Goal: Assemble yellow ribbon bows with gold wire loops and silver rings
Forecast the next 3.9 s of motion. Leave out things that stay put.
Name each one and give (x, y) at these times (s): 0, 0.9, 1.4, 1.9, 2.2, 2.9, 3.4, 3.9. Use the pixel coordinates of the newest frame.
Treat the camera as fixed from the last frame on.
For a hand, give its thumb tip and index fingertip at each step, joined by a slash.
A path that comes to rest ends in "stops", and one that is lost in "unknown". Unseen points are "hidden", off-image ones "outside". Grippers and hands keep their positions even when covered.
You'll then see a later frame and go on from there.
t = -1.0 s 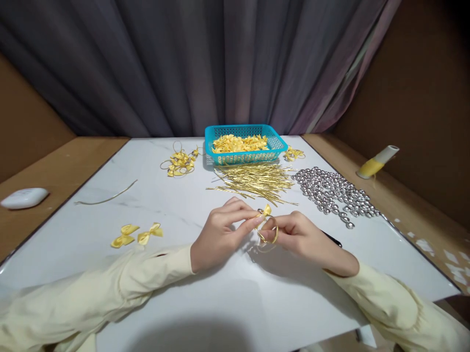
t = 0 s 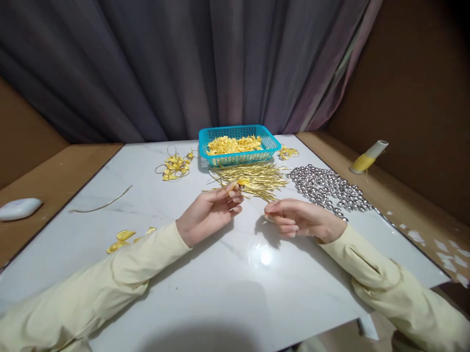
yellow ribbon bow with gold loop and silver bead: (241, 185) (241, 204) (245, 207) stops
thin sewing needle with thread: (266, 212) (249, 220) (243, 220) (257, 217) stops
left hand: (232, 191)/(233, 187) (238, 212)/(236, 209) (242, 208)/(241, 213) (244, 209)/(246, 215) (244, 208)/(245, 216) (242, 207)/(244, 211) (242, 207)/(244, 212) (243, 209)/(244, 216)
right hand: (268, 210)/(274, 217) (272, 218)/(257, 217) (273, 225)/(253, 215) (260, 218)/(265, 222) (260, 215)/(261, 220) (263, 218)/(259, 223) stops

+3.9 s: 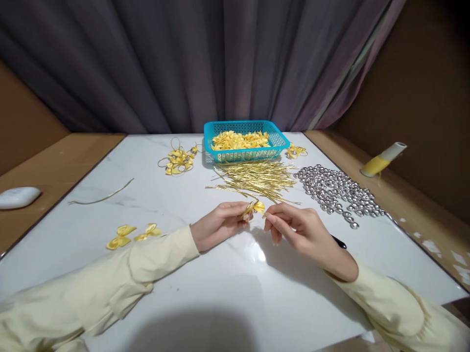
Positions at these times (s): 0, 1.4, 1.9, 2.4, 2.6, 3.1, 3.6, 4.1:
yellow ribbon bow with gold loop and silver bead: (254, 207) (255, 215) (255, 215) (257, 216) (259, 221) (260, 218) (260, 221) (259, 227)
left hand: (250, 209)/(251, 216) (253, 214)/(248, 224) (252, 211)/(251, 222) (255, 213)/(255, 222) (257, 219)/(263, 224) (257, 215)/(260, 222) (260, 226)/(262, 232) (261, 228)/(263, 235)
right hand: (272, 218)/(267, 227) (276, 222)/(270, 230) (275, 222)/(270, 230) (289, 232)/(273, 231) (272, 224)/(268, 231) (267, 216)/(265, 221) (275, 224)/(274, 224) (269, 228)/(273, 235)

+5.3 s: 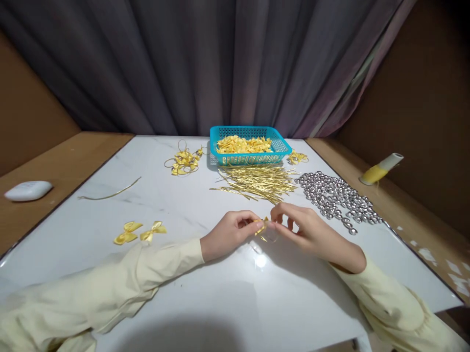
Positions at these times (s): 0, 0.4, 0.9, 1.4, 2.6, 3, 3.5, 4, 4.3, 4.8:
thin sewing needle with thread: hidden hidden hidden (291, 207) hidden hidden (280, 212) (307, 207) (309, 206) (314, 202)
left hand: (264, 224)/(264, 233) (264, 227)/(265, 235) (264, 226)/(265, 235) (263, 222)/(263, 231) (261, 220)/(264, 224) (261, 219)/(264, 224) (261, 222)/(261, 230) (259, 226)/(258, 234) stops
right hand: (273, 227)/(273, 229) (268, 234)/(268, 238) (271, 238)/(279, 244) (305, 210)/(312, 217) (277, 218)/(278, 216) (275, 216)/(280, 218) (280, 214)/(288, 225) (317, 202)/(326, 215) (325, 200)/(336, 212) (318, 201)/(323, 209)

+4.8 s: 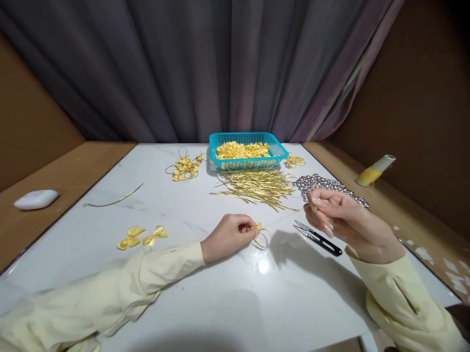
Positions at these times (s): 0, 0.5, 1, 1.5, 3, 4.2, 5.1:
yellow ribbon bow with gold loop and silver bead: (258, 230) (262, 233) (265, 238) (265, 239) (268, 236) (266, 233) (272, 231)
thin sewing needle with thread: (308, 203) (316, 193) hidden hidden hidden (311, 197) (267, 246)
left hand: (256, 232)/(256, 238) (260, 234)/(259, 239) (263, 238)/(262, 244) (265, 239)/(263, 245) (266, 237)/(263, 244) (264, 236)/(263, 243) (271, 235)/(271, 247)
right hand: (311, 202)/(317, 210) (322, 191)/(318, 190) (282, 232)/(281, 209) (272, 240)/(271, 231) (272, 233)/(277, 226) (320, 200)/(316, 202) (276, 251)/(273, 270)

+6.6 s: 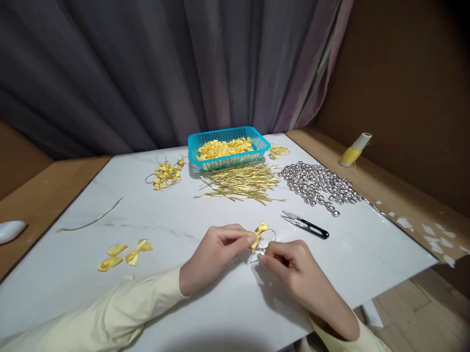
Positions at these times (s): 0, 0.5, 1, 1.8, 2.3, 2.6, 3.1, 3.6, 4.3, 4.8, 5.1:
left hand: (256, 238)/(255, 258) (255, 236)/(246, 262) (255, 236)/(247, 261) (255, 239)/(248, 266) (258, 244)/(258, 270) (259, 247)/(266, 260) (260, 247)/(267, 253) (257, 242)/(262, 260) (255, 233)/(259, 253) (254, 228)/(256, 245) (254, 229)/(257, 248)
right hand: (263, 256)/(282, 275) (262, 254)/(280, 278) (262, 254)/(268, 275) (263, 256)/(266, 274) (264, 254)/(272, 273) (264, 254)/(272, 273) (263, 253)/(273, 274) (262, 252)/(270, 272) (262, 246)/(259, 261) (262, 244)/(265, 264) (262, 245)/(264, 264)

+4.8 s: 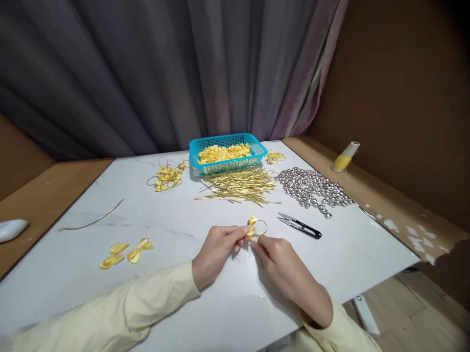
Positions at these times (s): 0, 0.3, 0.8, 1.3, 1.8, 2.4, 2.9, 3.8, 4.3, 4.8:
yellow ribbon bow with gold loop and silver bead: (252, 228) (253, 229) (254, 230) (254, 231) (255, 229) (257, 231) (257, 231) (260, 234) (259, 235) (256, 230)
left hand: (252, 227)/(254, 243) (251, 227)/(254, 246) (252, 229)/(252, 249) (253, 232)/(252, 252) (251, 231)/(250, 249) (255, 235)/(254, 254) (254, 241)/(261, 248) (254, 244)/(264, 250) (256, 242)/(260, 253) (253, 232)/(253, 250)
right hand: (259, 242)/(262, 261) (259, 243)/(261, 262) (259, 244)/(262, 262) (258, 245)/(262, 261) (262, 247)/(254, 249) (263, 248)/(256, 255) (261, 243)/(260, 255) (262, 244)/(262, 258) (262, 246)/(269, 263) (260, 245)/(262, 261)

